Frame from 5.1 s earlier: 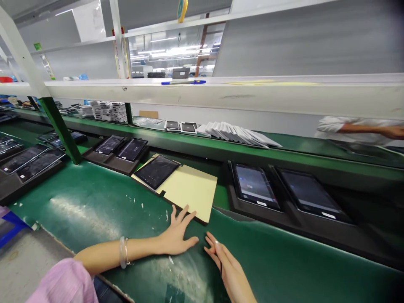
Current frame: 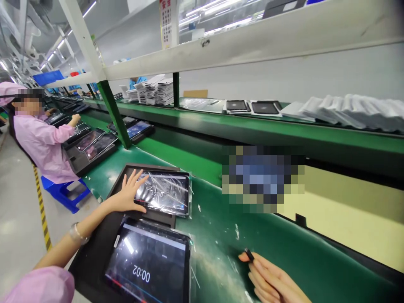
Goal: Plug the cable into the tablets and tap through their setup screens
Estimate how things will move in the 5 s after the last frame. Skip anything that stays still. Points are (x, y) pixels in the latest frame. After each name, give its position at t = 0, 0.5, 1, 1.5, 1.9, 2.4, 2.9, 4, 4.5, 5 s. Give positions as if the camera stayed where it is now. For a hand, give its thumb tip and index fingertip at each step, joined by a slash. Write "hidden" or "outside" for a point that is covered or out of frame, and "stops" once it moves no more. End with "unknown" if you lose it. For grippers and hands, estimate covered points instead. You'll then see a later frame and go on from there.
black USB cable: hidden hidden (247, 255) (253, 267) (247, 271) (245, 264) (241, 257) (239, 276) stops
black tray with two tablets: (136, 231) (138, 224) (136, 224) (155, 239) stops
left hand: (145, 212)/(149, 179) (142, 187)/(140, 169) (135, 170)/(132, 162) (164, 211)/(163, 178) (158, 203)/(150, 178) (160, 193)/(156, 175) (171, 223)/(179, 212) outside/(173, 242) (167, 228)/(178, 219) (169, 224)/(177, 223)

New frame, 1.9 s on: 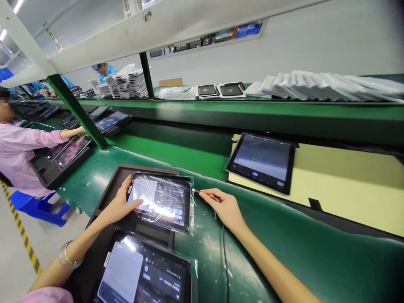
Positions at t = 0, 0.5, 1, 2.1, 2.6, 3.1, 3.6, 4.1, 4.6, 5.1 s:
black USB cable: (224, 244) (222, 239) (218, 233) (217, 251) stops
left hand: (140, 199)/(130, 176) (140, 189)/(133, 172) (153, 217)/(160, 205) (143, 302)/(155, 236) (149, 223)/(160, 212) (150, 219)/(158, 216) (150, 212)/(158, 206) (151, 216)/(159, 207) outside/(168, 251) outside/(186, 269)
right hand: (200, 192)/(199, 194) (194, 191)/(196, 196) (215, 185)/(205, 184) (234, 213)/(224, 210) (234, 214)/(225, 212) (234, 215)/(224, 213) (234, 215)/(224, 213) (233, 215)/(223, 213) stops

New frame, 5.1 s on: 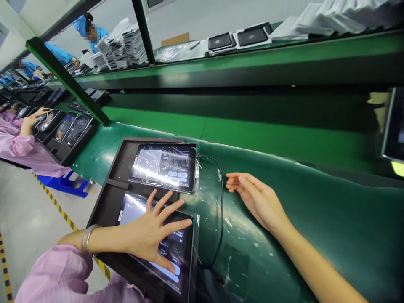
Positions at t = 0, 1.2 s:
black USB cable: (222, 210) (224, 202)
left hand: (172, 274)/(191, 222) (194, 192)/(194, 166)
right hand: (238, 177)/(228, 177) (228, 161)/(219, 165)

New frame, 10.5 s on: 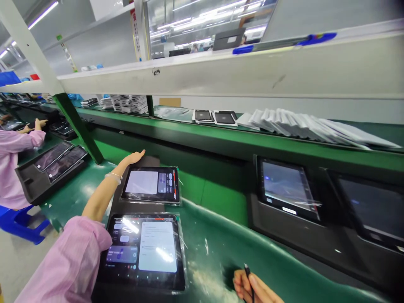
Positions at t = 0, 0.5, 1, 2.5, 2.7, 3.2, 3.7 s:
black tray with two tablets: (141, 242) (145, 260) stops

